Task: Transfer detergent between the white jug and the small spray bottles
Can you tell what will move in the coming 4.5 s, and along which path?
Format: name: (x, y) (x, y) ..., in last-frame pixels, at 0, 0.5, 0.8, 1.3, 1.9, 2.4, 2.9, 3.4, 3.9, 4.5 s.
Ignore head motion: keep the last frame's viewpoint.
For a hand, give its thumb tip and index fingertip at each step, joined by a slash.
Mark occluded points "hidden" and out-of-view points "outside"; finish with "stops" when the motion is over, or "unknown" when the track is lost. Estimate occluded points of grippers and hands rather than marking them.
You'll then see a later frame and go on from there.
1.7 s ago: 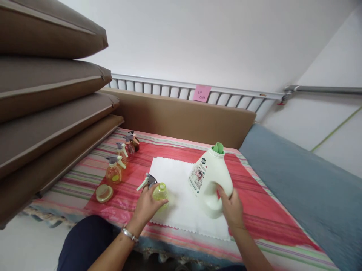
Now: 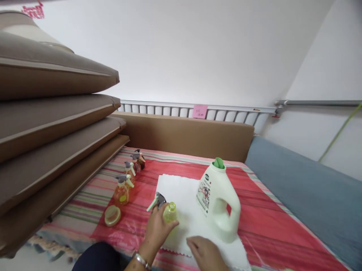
grey trigger spray head: (158, 200) (159, 201) (164, 190) (199, 181) (176, 199) (177, 199) stops
right hand: (189, 240)/(184, 238) (158, 199)/(158, 196) (163, 191)/(166, 191) (198, 183)/(201, 188) (175, 201)/(177, 205) (176, 209)/(175, 205) (174, 207)/(177, 206) stops

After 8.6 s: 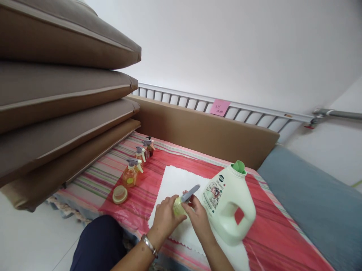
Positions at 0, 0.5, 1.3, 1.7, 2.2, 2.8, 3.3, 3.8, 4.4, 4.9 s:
yellow spray bottle body: (179, 208) (179, 207) (178, 207) (178, 207) (179, 206) (199, 224) (202, 233) (195, 232) (190, 229) (191, 231)
grey trigger spray head: (189, 193) (190, 194) (189, 194) (189, 194) (182, 183) (195, 187) (185, 194) (181, 189) (176, 186) (177, 188)
left hand: (185, 215)/(178, 196) (185, 214)/(178, 196) (184, 213)/(178, 196) (183, 212)/(178, 196) (185, 206)/(179, 191) (198, 210)/(188, 190) (205, 213)/(196, 189) (197, 213)/(190, 190) (189, 203)/(181, 188) (192, 202)/(182, 191)
right hand: (183, 200)/(183, 194) (184, 201)/(183, 193) (184, 201)/(184, 194) (182, 201)/(183, 195) (196, 213)/(193, 208) (209, 220)/(195, 212) (210, 226)/(193, 214) (205, 224)/(187, 215) (199, 222)/(187, 211) (200, 224)/(187, 212)

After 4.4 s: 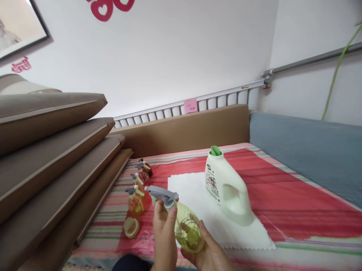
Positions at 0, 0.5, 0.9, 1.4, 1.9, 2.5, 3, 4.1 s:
yellow spray bottle body: (188, 229) (188, 230) (187, 227) (189, 226) (190, 225) (187, 231) (189, 226) (263, 257)
grey trigger spray head: (162, 196) (161, 197) (162, 192) (169, 187) (171, 186) (169, 190) (175, 185) (288, 238)
left hand: (174, 206)/(169, 195) (174, 204)/(169, 198) (172, 203)/(168, 195) (170, 201)/(170, 195) (174, 204)/(173, 194) (173, 205)/(171, 196) (195, 234)/(179, 203) unknown
right hand: (196, 218)/(187, 214) (197, 219)/(188, 214) (198, 217)/(187, 212) (198, 215)/(188, 212) (200, 216)/(190, 212) (197, 219)/(186, 218) (201, 218)/(188, 214) (280, 244)/(285, 250)

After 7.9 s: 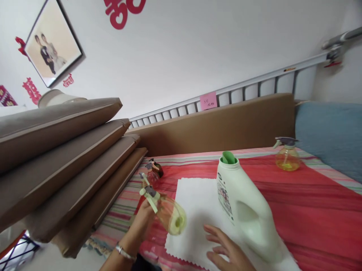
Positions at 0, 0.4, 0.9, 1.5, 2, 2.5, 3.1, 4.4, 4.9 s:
white detergent jug: (246, 207) (246, 207) (246, 207) (246, 207) (246, 207) (246, 207) (246, 207) (243, 205) (278, 254)
yellow spray bottle body: (171, 216) (210, 248) (208, 245) (206, 244) (207, 242) (207, 240) (206, 231) (197, 228) (195, 228)
grey trigger spray head: (150, 193) (187, 214) (195, 200) (190, 203) (191, 204) (172, 194) (179, 212) (186, 210) (186, 212)
left hand: (162, 200)/(164, 197) (194, 227)/(199, 210) (197, 215)/(198, 207) (199, 215)/(197, 210) (200, 217)/(195, 207) (188, 203)/(183, 196) (189, 211)/(188, 208) (203, 218)/(199, 211) (203, 218)/(200, 212)
right hand: (209, 253)/(204, 229) outside/(192, 226) (210, 268)/(201, 220) (211, 266)/(206, 221) (211, 265)/(208, 220) (213, 264)/(208, 219) (209, 249)/(211, 213) (240, 200)/(250, 206) (284, 249)/(292, 251)

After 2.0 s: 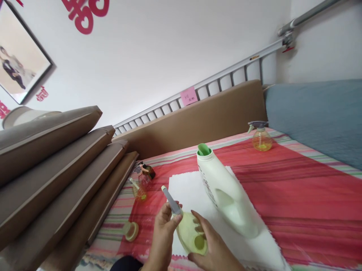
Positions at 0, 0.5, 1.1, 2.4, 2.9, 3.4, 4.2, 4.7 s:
white detergent jug: (226, 192) (226, 192) (226, 192) (222, 191) (249, 230) (255, 243) (258, 236) (261, 234)
yellow spray bottle body: (191, 234) (192, 231) (192, 223) (188, 221) (190, 220) (195, 221) (197, 221) (199, 221)
grey trigger spray head: (171, 201) (152, 196) (163, 211) (178, 205) (181, 206) (188, 206) (191, 206) (192, 206)
left hand: (180, 212)/(176, 203) (167, 201)/(164, 195) (172, 208)/(173, 205) (188, 212)/(185, 205) (189, 211)/(187, 206) (195, 215)/(192, 211) (198, 215)/(195, 211) (200, 216)/(195, 212)
right hand: (196, 255)/(193, 212) (199, 253)/(193, 211) (196, 239)/(196, 204) (216, 188)/(226, 191) (247, 225)/(257, 225) (237, 228)/(261, 243) (230, 220)/(255, 230) (230, 217)/(251, 225)

